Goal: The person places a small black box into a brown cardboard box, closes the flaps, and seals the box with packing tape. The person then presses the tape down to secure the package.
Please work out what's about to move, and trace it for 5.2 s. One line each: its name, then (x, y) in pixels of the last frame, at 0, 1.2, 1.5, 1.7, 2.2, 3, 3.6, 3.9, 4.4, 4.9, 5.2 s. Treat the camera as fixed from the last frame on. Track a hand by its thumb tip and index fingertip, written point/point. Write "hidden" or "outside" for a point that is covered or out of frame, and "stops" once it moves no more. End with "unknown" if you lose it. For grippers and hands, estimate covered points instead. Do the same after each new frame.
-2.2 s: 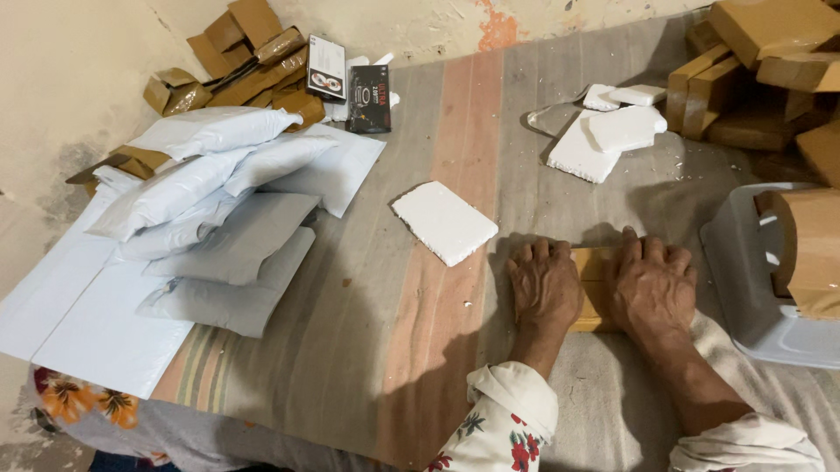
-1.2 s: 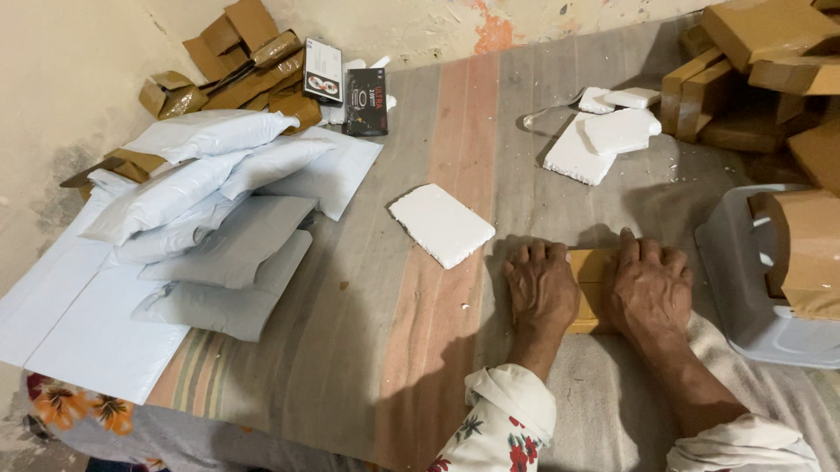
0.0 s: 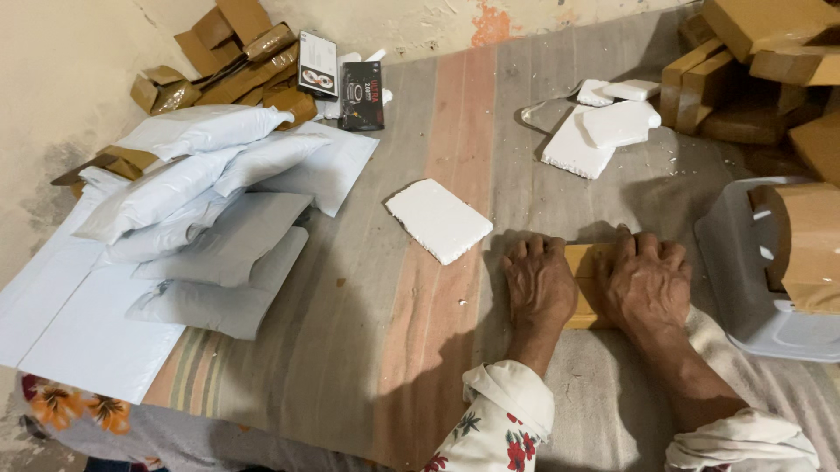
left hand: (565, 265)/(557, 245) (568, 267)/(556, 249) (580, 273)/(561, 236) (554, 270)/(546, 242) (541, 273)/(539, 251) (553, 266)/(536, 256) (572, 280)/(542, 253) (578, 286)/(544, 249) (571, 277)/(541, 248) (577, 290)/(545, 256) (562, 292)/(521, 243)
right hand: (594, 258)/(623, 229) (618, 263)/(631, 226) (601, 265)/(628, 225) (610, 264)/(638, 224) (576, 272)/(592, 233) (569, 321)/(587, 242) (577, 328)/(581, 237) (601, 330)/(595, 229) (596, 333)/(600, 238) (635, 331)/(629, 260) (672, 291)/(667, 231)

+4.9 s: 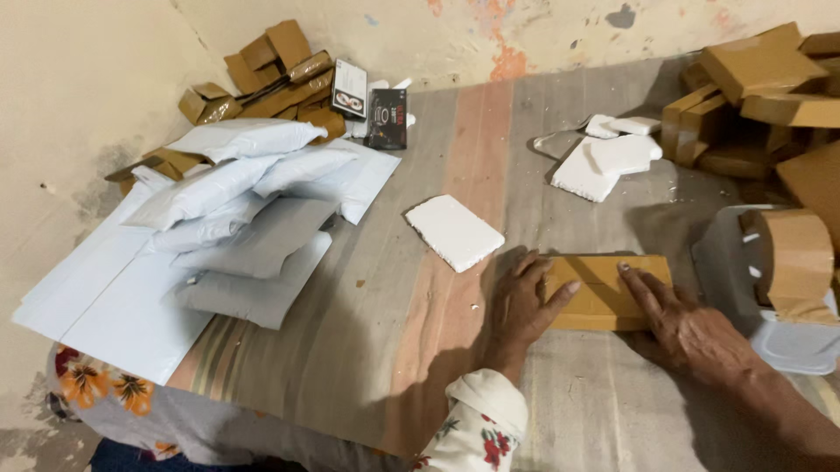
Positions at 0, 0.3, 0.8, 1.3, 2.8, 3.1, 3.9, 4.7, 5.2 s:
flat brown taped cardboard box: (601, 292) (597, 276) (584, 290) (589, 299) (596, 288) (590, 290) (585, 280) (591, 283) (593, 291)
left hand: (579, 289)/(551, 261) (566, 286)/(530, 245) (558, 270)/(512, 246) (539, 252)/(524, 250) (596, 255)/(573, 248) (562, 256)/(537, 249) (572, 267)/(539, 247) (553, 255)/(551, 244) (576, 251)/(566, 249)
right hand: (633, 333)/(628, 268) (666, 294)/(662, 242) (600, 283)/(643, 243) (545, 293)/(548, 250) (632, 269)/(655, 248) (571, 271)/(580, 251) (601, 282)/(632, 255) (633, 265)/(640, 250) (591, 270)/(598, 230)

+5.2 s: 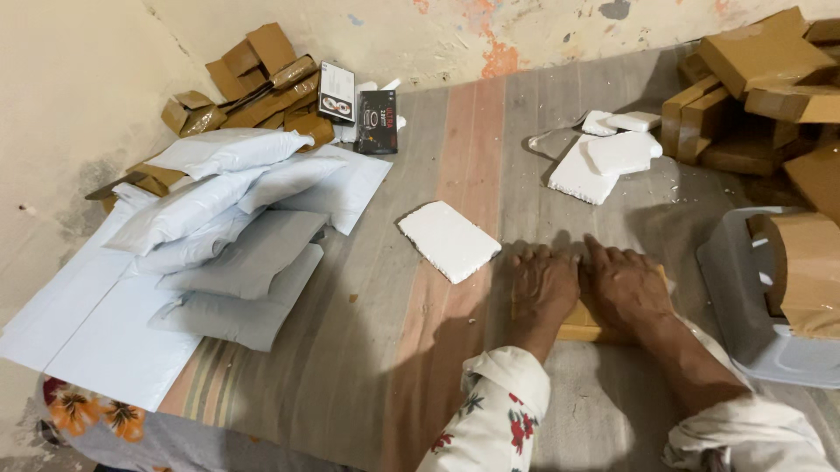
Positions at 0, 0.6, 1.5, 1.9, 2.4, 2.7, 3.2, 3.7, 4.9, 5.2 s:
flat brown taped cardboard box: (592, 302) (591, 300) (586, 292) (574, 286) stops
left hand: (573, 261)/(563, 259) (584, 285)/(550, 261) (558, 276)/(542, 262) (545, 273)/(540, 260) (554, 268)/(543, 254) stops
right hand: (590, 278)/(595, 237) (596, 289)/(626, 258) (602, 287)/(629, 263) (611, 276)/(624, 262) (590, 284)/(628, 258) (603, 281)/(626, 263) (610, 281)/(626, 264) (610, 283)/(627, 264) (594, 280)/(620, 260) (600, 282)/(622, 263)

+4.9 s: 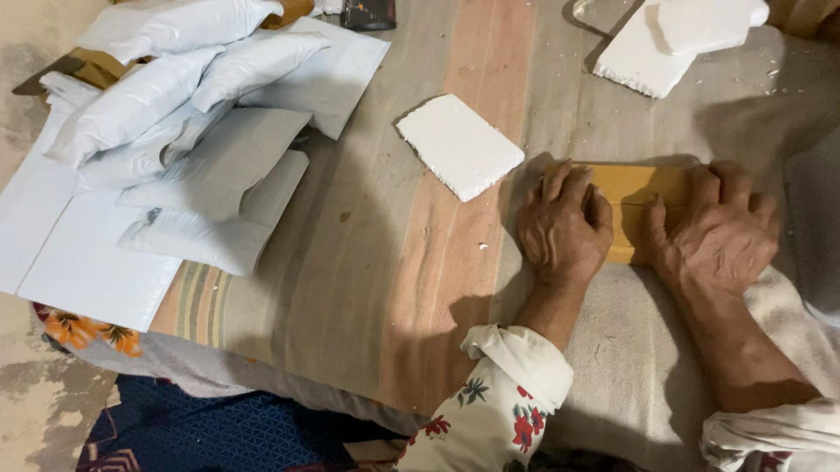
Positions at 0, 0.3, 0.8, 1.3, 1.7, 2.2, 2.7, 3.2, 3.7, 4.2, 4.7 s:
right hand: (657, 204)/(701, 179) (665, 206)/(702, 182) (661, 199)/(703, 168) (661, 198)/(708, 164) stops

